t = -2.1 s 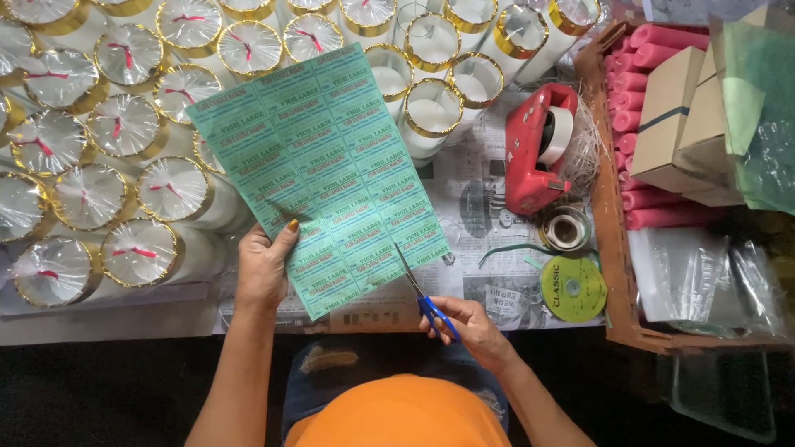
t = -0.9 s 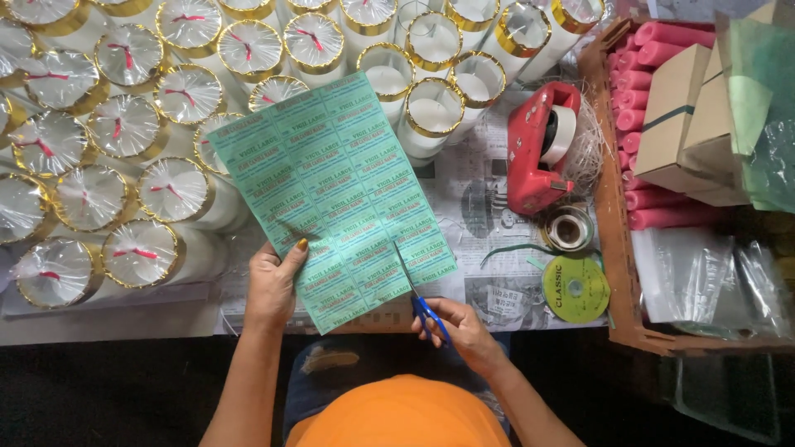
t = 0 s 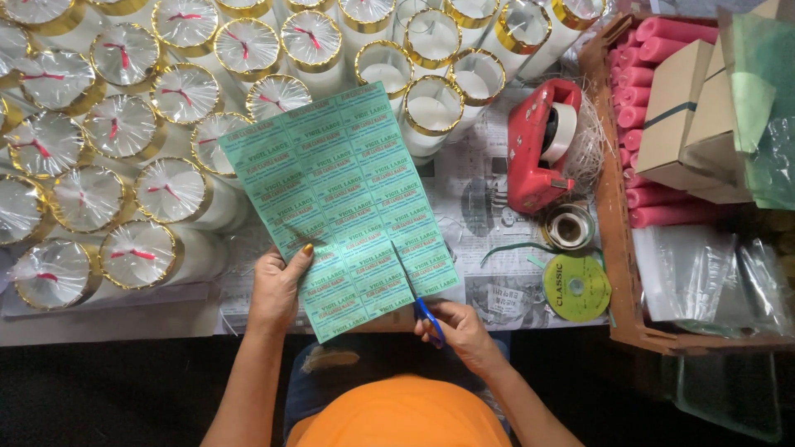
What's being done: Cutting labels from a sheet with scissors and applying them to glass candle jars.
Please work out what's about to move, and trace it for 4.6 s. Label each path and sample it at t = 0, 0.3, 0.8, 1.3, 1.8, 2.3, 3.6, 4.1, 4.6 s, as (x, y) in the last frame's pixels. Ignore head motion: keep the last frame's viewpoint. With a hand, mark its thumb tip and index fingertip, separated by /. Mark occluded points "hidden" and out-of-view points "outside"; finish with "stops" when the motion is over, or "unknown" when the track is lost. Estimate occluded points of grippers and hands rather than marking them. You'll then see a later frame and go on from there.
blue-handled scissors: (419, 302) (420, 302) (420, 295) (425, 303) (431, 303) (425, 291) (408, 279) (407, 268) (402, 258)
green label sheet: (338, 210) (339, 211) (352, 219) (335, 210) (328, 219) (352, 236) (339, 234) (344, 236) (346, 241)
left hand: (311, 250)/(309, 238) (313, 252)/(311, 253) (320, 255)/(317, 249) (310, 249)/(309, 243) (310, 256)/(310, 247) (324, 264)/(325, 253) (320, 260)/(316, 262) stops
right hand: (428, 316)/(419, 322) (425, 315)/(410, 309) (423, 311)/(417, 324) (438, 318)/(423, 316) (443, 316)/(426, 322) (436, 306)/(414, 297) (411, 299)/(401, 284) (413, 285)/(399, 269) (407, 278)/(394, 261)

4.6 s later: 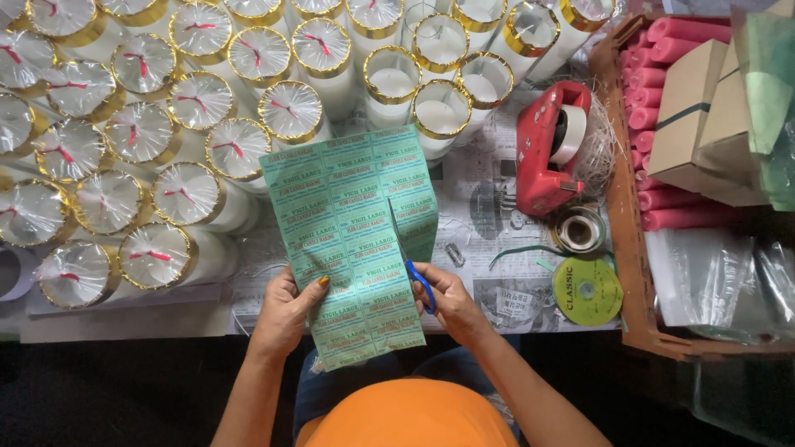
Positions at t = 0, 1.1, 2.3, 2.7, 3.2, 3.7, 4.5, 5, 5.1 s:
blue-handled scissors: (409, 263) (399, 241) (388, 220) (386, 209) (382, 200) (382, 192) (435, 254) (445, 272) (446, 275)
green label sheet: (353, 246) (345, 252) (338, 258) (339, 260) (338, 263) (333, 265) (246, 135) (171, 81) (169, 85)
left hand: (331, 270)/(328, 263) (326, 276)/(322, 270) (321, 283)/(319, 272) (319, 279)/(316, 271) (320, 279)/(316, 273) (314, 281)/(309, 276) (222, 159)/(213, 150) (133, 101)/(95, 69) (129, 96)/(59, 63)
right hand: (413, 282)/(401, 266) (405, 258)/(393, 246) (391, 238)/(382, 227) (390, 224)/(380, 213) (385, 215)/(377, 206) (382, 204)/(380, 197) (448, 264)/(426, 257) (456, 284)/(436, 276) (458, 288)/(438, 279)

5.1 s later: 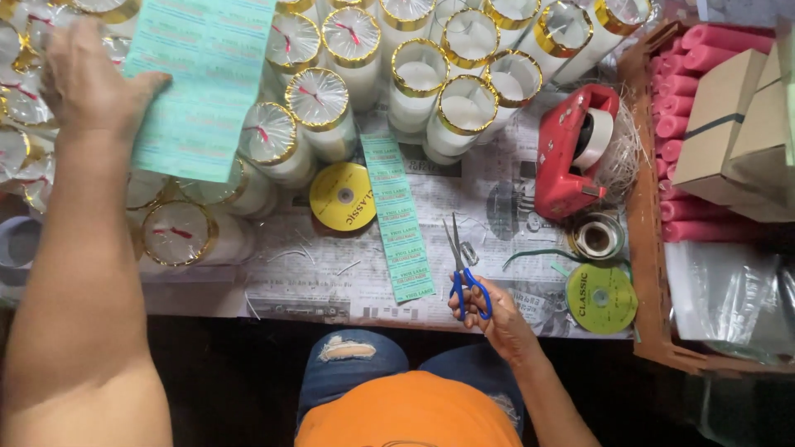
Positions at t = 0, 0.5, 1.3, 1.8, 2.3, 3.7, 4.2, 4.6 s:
blue-handled scissors: (462, 273) (505, 281) (545, 315) (534, 293) (541, 293) (526, 296) (520, 292) (527, 296)
green label sheet: (199, 68) (189, 87) stops
green label strip: (397, 217) (397, 214) (440, 219) (454, 242) (461, 247) (454, 269) (443, 266) (435, 251)
left hand: (165, 76)/(100, 39) (416, 238)/(421, 236) (469, 209)/(456, 211) (475, 225)/(469, 229) (480, 234)/(477, 236) (480, 255)/(470, 262) (473, 256)/(460, 255) (443, 242)/(440, 239)
right hand: (474, 287)/(453, 277) (515, 295)/(497, 283) (560, 331)/(537, 316) (547, 311)/(529, 295) (551, 309)/(534, 296) (528, 310)/(519, 295) (520, 303)/(513, 293) (535, 307)/(519, 296)

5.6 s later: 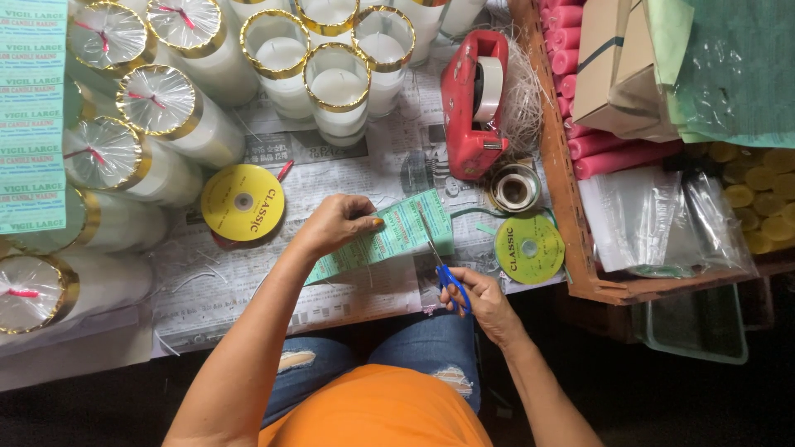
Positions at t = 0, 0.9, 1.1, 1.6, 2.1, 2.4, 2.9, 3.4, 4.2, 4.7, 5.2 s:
left hand: (380, 226)/(376, 225) (391, 235)/(388, 234) (392, 237)/(389, 237) (387, 238)/(379, 239) (357, 225)/(354, 225) (370, 226)/(367, 225) (374, 228)/(371, 227) (385, 235)/(382, 236) (368, 242)/(367, 239) (354, 225)/(353, 222) (368, 228)/(367, 225)

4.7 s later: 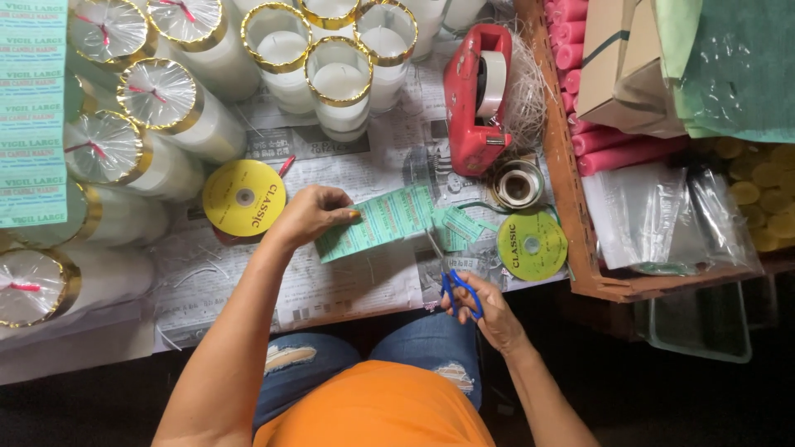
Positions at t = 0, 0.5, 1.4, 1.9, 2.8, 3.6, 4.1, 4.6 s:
green label strip: (373, 223) (387, 226) (390, 239) (393, 243) (389, 225) (393, 226) (390, 233) (397, 241)
left hand: (356, 220)/(354, 217) (369, 223)/(368, 221) (383, 234)/(382, 232) (388, 237)/(386, 237) (381, 216)/(380, 212) (386, 217)/(385, 214) (397, 223)/(396, 221) (403, 231)/(401, 229)
right hand: (463, 287)/(445, 278) (449, 280)/(440, 271) (452, 274)/(443, 262) (453, 274)/(444, 264) (447, 288)/(434, 280) (442, 284)/(435, 272) (442, 279)/(436, 265) (445, 278)/(439, 266)

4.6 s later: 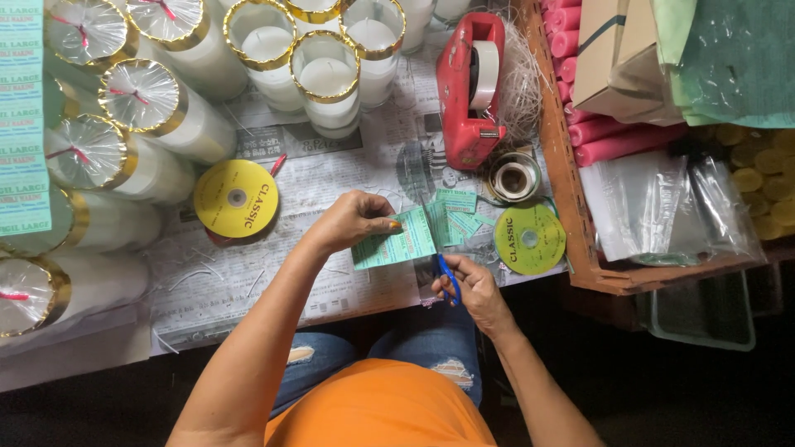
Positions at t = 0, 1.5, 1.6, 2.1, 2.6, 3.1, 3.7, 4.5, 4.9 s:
blue-handled scissors: (441, 260) (442, 262) (442, 262) (445, 257) (453, 258) (457, 253) (443, 267) (448, 264) (458, 264)
green label strip: (391, 238) (408, 215) (408, 214) (408, 227) (419, 232) (424, 229) (417, 212) (422, 227) (434, 234)
left hand: (397, 228)/(396, 227) (389, 221)/(387, 202) (390, 221)/(386, 203) (396, 230)/(395, 210) (408, 235)/(406, 215) (410, 231)/(409, 212) (412, 216)/(406, 190) (425, 227)/(420, 202) (434, 235)/(431, 208)
right hand: (441, 275)/(435, 263) (447, 277)/(438, 267) (446, 278)/(438, 267) (449, 272)/(441, 259) (454, 273)/(446, 261) (457, 267)/(453, 259) (450, 282)/(439, 272) (449, 281)/(443, 267) (459, 279)/(450, 266)

